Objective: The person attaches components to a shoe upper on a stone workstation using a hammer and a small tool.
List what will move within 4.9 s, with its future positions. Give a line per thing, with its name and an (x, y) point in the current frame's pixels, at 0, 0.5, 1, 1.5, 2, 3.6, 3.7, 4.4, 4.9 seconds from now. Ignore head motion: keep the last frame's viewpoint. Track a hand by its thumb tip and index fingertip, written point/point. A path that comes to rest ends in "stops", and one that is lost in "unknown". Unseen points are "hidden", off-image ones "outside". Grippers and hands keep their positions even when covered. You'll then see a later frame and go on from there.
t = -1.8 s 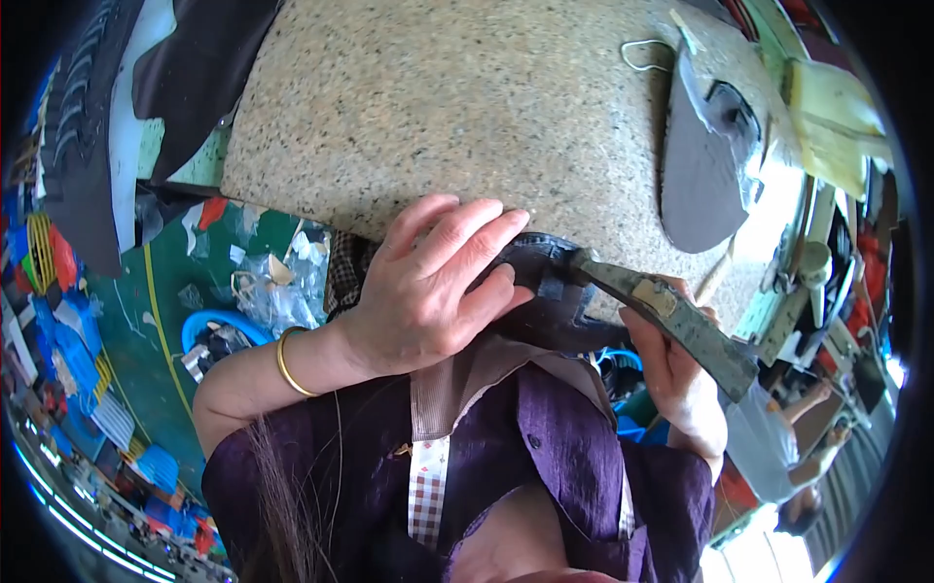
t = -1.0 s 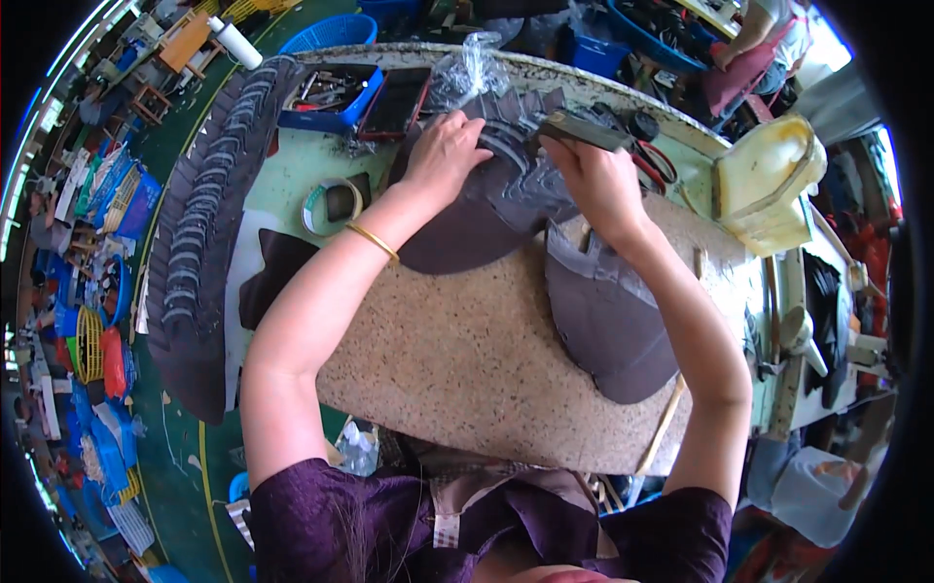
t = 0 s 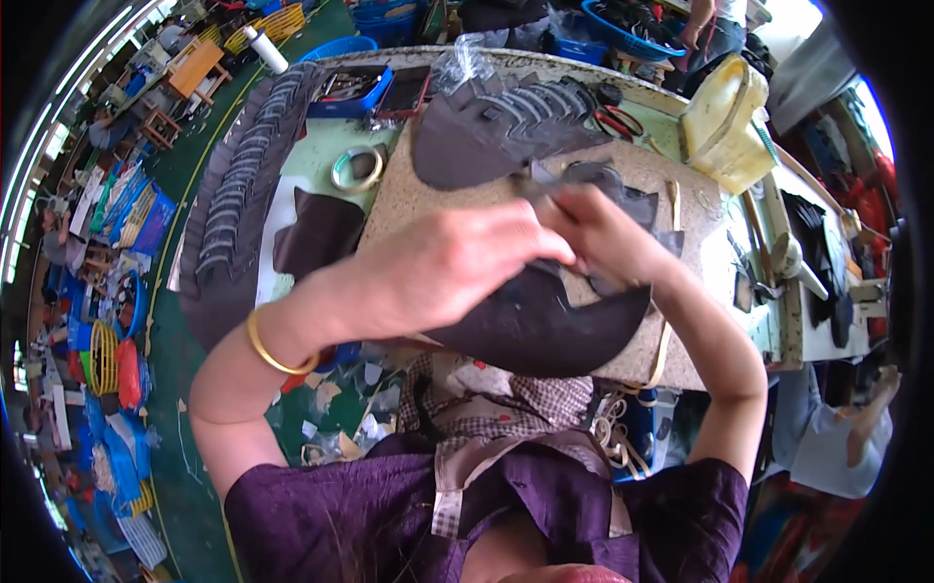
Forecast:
metal hammer with wooden handle: (552, 189) (609, 386) (618, 378) (612, 358) (611, 357) (606, 336) (607, 333) (600, 330) (612, 326)
dark leather shoe upper: (537, 324) (525, 380) (530, 378) (535, 378) (553, 380) (552, 377) (551, 376) (556, 374) (557, 370)
left hand: (517, 268)/(564, 256) (551, 324)/(571, 313) (543, 329)/(562, 318) (535, 326)/(553, 316) (539, 329)/(552, 318) (522, 338)/(530, 319) (522, 338)/(530, 319) (518, 332)/(527, 319) (525, 324)/(531, 313)
right hand: (531, 228)/(548, 245) (590, 403)/(592, 356) (599, 393)/(599, 346) (591, 364)/(595, 322) (596, 362)/(595, 323) (585, 350)/(583, 322) (585, 349)/(583, 321) (590, 343)/(582, 309) (584, 339)/(586, 313)

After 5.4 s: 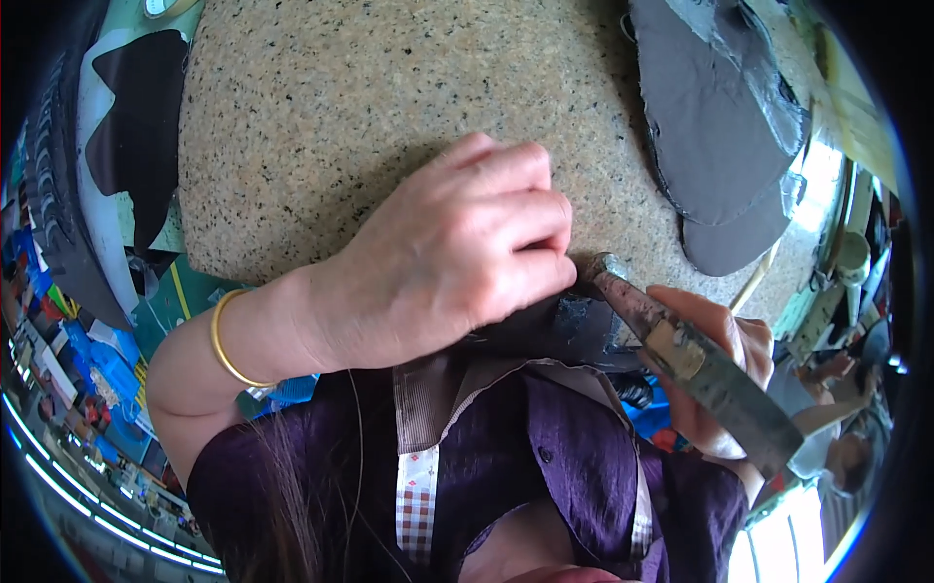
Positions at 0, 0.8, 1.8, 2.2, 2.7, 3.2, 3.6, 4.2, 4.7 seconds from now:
metal hammer with wooden handle: (686, 357) (669, 361) (656, 371) (666, 373) (689, 380) (715, 317) hidden hidden (769, 369)
dark leather shoe upper: (569, 328) (574, 336) (573, 336) (581, 334) (611, 337) (595, 330) (736, 136) stops
dark leather shoe upper: outside outside outside outside outside outside outside hidden (553, 339)
left hand: (531, 292)/(541, 272) (517, 299)/(525, 282) (510, 315)/(514, 283) (508, 317)/(508, 285) (522, 320)/(514, 322) (533, 347)/(565, 327) unknown
right hand: (637, 362)/(650, 307) (618, 356)/(632, 303) (604, 356)/(613, 303) (602, 364)/(612, 308) (625, 356)/(635, 300) (696, 318)/(699, 266) unknown

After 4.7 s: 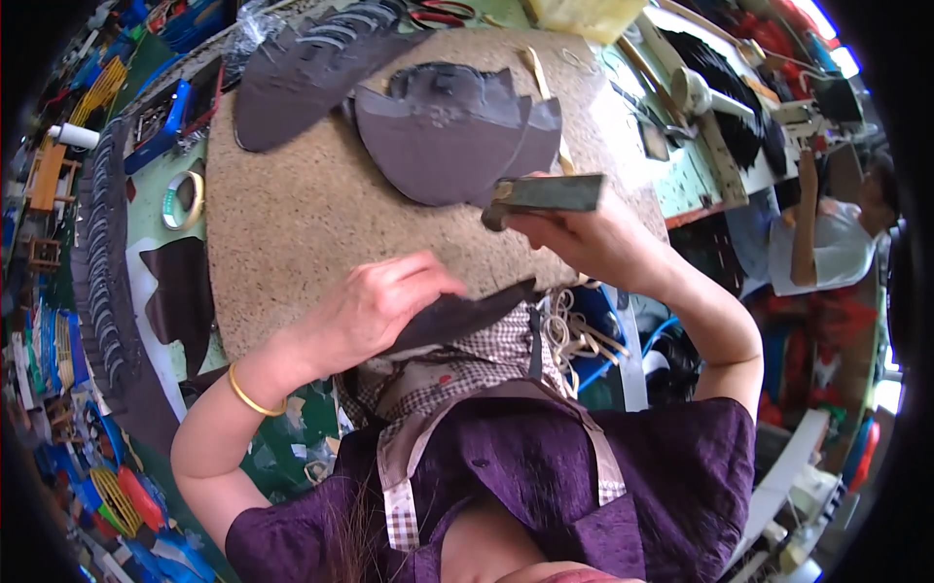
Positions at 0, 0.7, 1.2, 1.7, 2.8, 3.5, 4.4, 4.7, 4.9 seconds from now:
metal hammer with wooden handle: (540, 194) (539, 294) (517, 271) (522, 274) (486, 253) (470, 213) (471, 246) (473, 241) (463, 241)
dark leather shoe upper: (455, 318) (453, 334) (461, 338) (493, 329) (492, 318) (488, 310) (495, 310) (502, 302) (489, 306)
left hand: (427, 294)/(447, 286) (431, 275)/(443, 254) (421, 279)/(435, 256) (426, 279)/(433, 257) (416, 303)/(415, 278) (400, 291)/(397, 273) (401, 282)/(397, 265) (402, 284)/(396, 266) (397, 298)/(392, 276)
right hand: (511, 235)/(512, 226) (516, 316)/(498, 265) (498, 286)/(482, 239) (512, 277)/(487, 242) (479, 278)/(454, 240) (463, 242)/(453, 209) (466, 256)/(440, 235) (462, 262)/(439, 236) (452, 269)/(433, 243)

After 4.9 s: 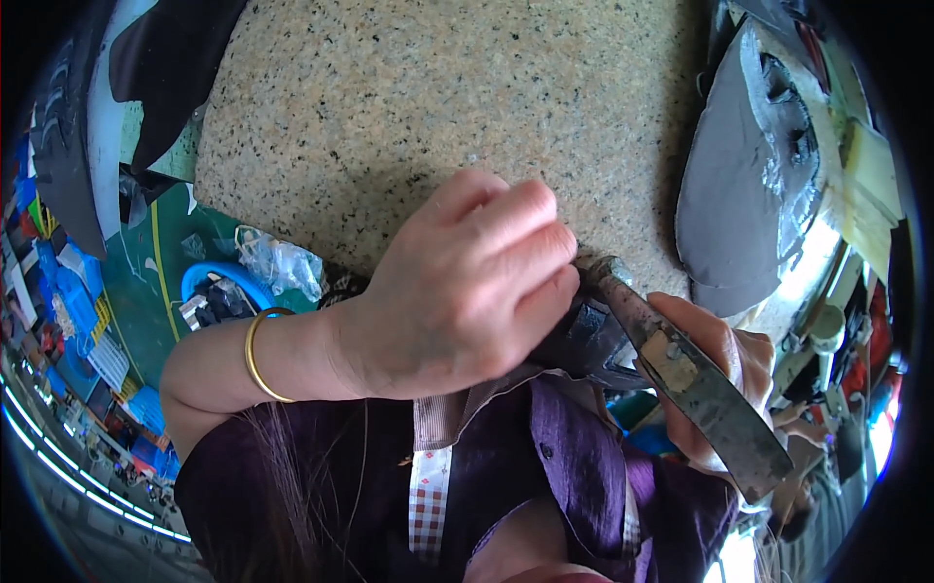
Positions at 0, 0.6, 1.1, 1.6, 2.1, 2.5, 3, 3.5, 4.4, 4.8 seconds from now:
metal hammer with wooden handle: (683, 373) (680, 375) (686, 366) (669, 359) (836, 375) hidden hidden hidden (643, 421) (665, 401)
dark leather shoe upper: (584, 338) (573, 334) (583, 335) (593, 337) (671, 376) (748, 207) stops
dark leather shoe upper: outside outside outside outside outside outside outside hidden (541, 332) (553, 344)
left hand: (541, 308)/(566, 279) (522, 301)/(550, 277) (539, 321)/(552, 287) (531, 342)/(542, 311) (639, 404)/(701, 403) unknown
right hand: (637, 364)/(652, 310) (626, 359)/(649, 308) (631, 352)/(653, 305) (632, 340)/(634, 295) (840, 398)/(847, 359) unknown

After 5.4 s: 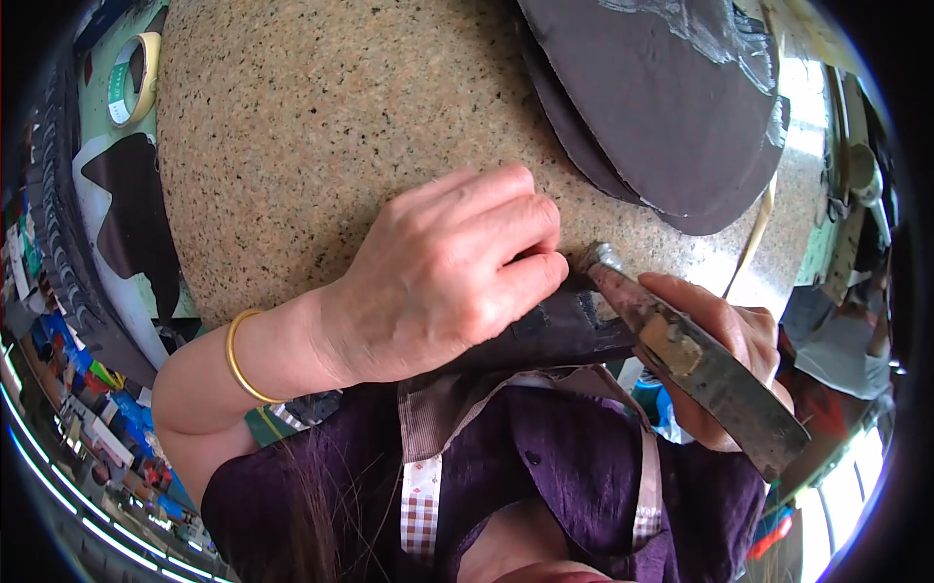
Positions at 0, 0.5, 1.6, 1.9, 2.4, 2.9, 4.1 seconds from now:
metal hammer with wooden handle: (683, 353) (678, 348) (683, 336) (683, 340) (674, 349) (653, 349) (710, 335)
dark leather shoe upper: (555, 329) (569, 327) (570, 324) (577, 322) (567, 333) (579, 322) (596, 318)
left hand: (523, 280)/(541, 262) (523, 295)/(551, 271) (504, 313)/(526, 276) (508, 309)/(520, 284) (501, 310)/(515, 276) (497, 332)/(513, 293) (549, 287)/(564, 270)
right hand: (652, 337)/(652, 276) (633, 343)/(635, 281) (623, 342)/(637, 272) (630, 344)/(648, 270) (628, 359)/(626, 299) (621, 349)/(627, 274) (658, 340)/(663, 287)

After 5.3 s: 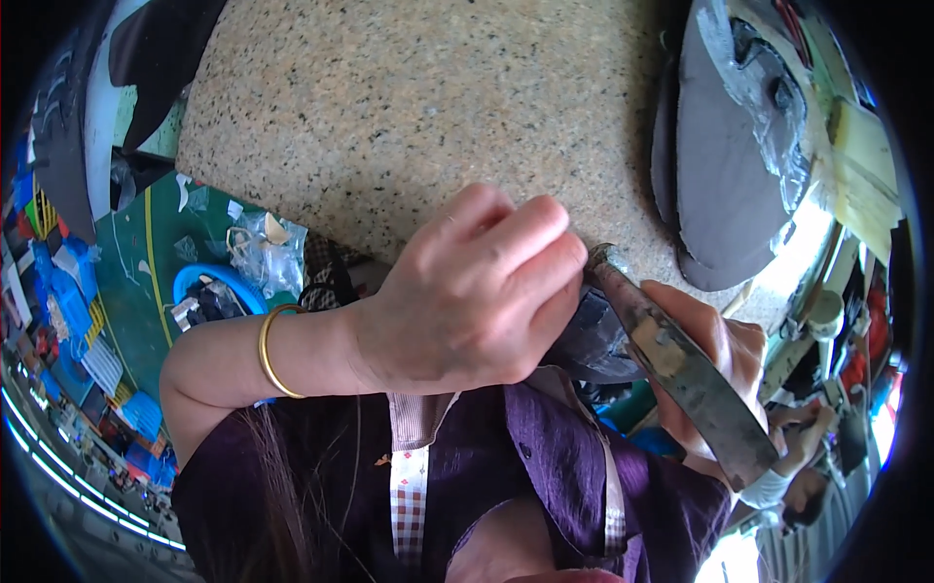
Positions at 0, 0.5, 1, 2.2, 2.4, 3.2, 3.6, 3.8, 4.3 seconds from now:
metal hammer with wooden handle: (668, 359) (684, 354) (690, 346) (701, 356) (752, 331) hidden hidden hidden (763, 367)
dark leather shoe upper: (591, 335) (592, 335) (589, 331) (590, 326) (616, 336) (769, 175) stops
dark leather shoe upper: hidden hidden hidden hidden outside outside hidden hidden (567, 358)
left hand: (555, 296)/(577, 272) (533, 295)/(563, 263) (539, 295)/(559, 270) (508, 341)/(543, 309) (568, 362)/(596, 354) unknown
right hand: (637, 351)/(654, 300) (641, 340)/(656, 292) (642, 345)/(656, 293) (635, 349)/(652, 281) (738, 358)/(774, 316) unknown

